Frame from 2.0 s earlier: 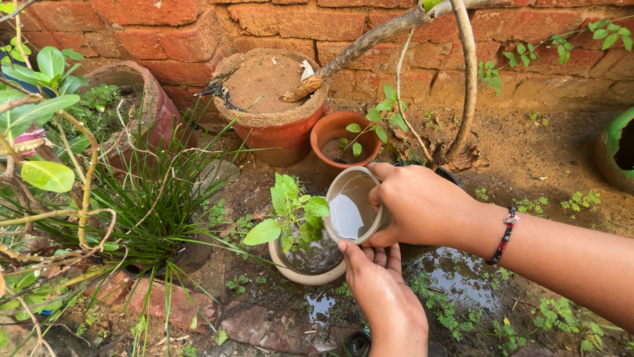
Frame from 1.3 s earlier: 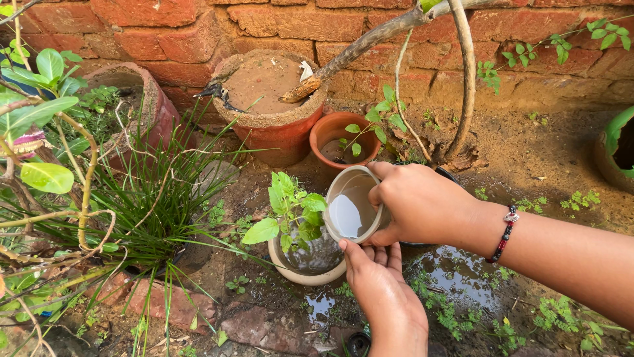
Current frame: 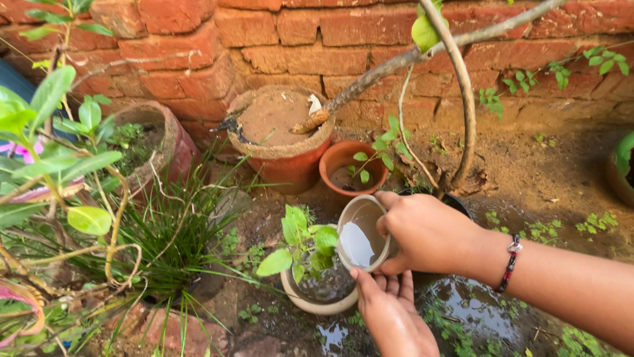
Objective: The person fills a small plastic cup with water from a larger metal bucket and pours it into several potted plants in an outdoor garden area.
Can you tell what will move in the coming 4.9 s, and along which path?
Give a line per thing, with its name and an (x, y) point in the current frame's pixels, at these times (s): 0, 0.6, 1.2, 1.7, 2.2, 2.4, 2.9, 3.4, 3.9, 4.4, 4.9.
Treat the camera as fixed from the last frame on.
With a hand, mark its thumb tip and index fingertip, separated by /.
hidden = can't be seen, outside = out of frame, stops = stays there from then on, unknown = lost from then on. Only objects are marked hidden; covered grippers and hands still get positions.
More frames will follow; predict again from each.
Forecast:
small whitish plastic cup: (365, 234) (364, 233) (363, 233) (364, 230) (363, 223) (360, 223) (361, 220) (362, 221) stops
left hand: (347, 269)/(366, 254) (346, 268)/(365, 255) (346, 268)/(367, 254) (345, 266)/(365, 252) (341, 255)/(359, 248) (340, 253)/(359, 249) (340, 248)/(363, 247) (339, 248)/(359, 251) (337, 246)/(359, 254) (344, 252)/(365, 250) (344, 253)/(366, 250)

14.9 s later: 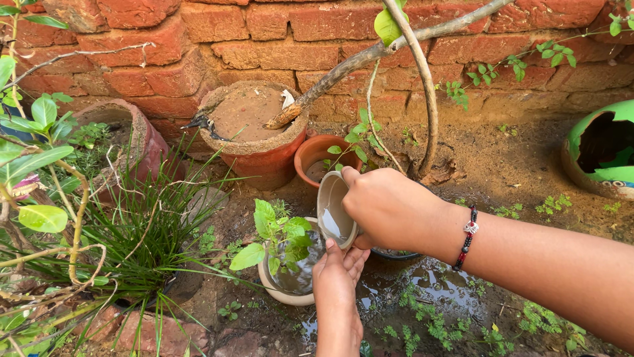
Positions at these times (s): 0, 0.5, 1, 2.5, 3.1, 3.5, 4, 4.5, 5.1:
small whitish plastic cup: (339, 209) (340, 211) (339, 210) (337, 211) (334, 211) (330, 204) (335, 187) stops
left hand: (327, 240)/(354, 235) (328, 242)/(356, 236) (329, 241)/(358, 237) (331, 242)/(361, 237) (332, 244)/(360, 239) (332, 242)/(358, 237) (338, 241)/(351, 236) (338, 248)/(347, 234) (338, 246)/(347, 234)
right hand: (372, 244)/(370, 209) (370, 243)/(370, 209) (371, 242)/(368, 208) (365, 229)/(353, 191) (363, 225)/(357, 198) (355, 219)/(359, 202) (337, 221)/(318, 182) (332, 236)/(317, 198) (332, 237)/(319, 198)

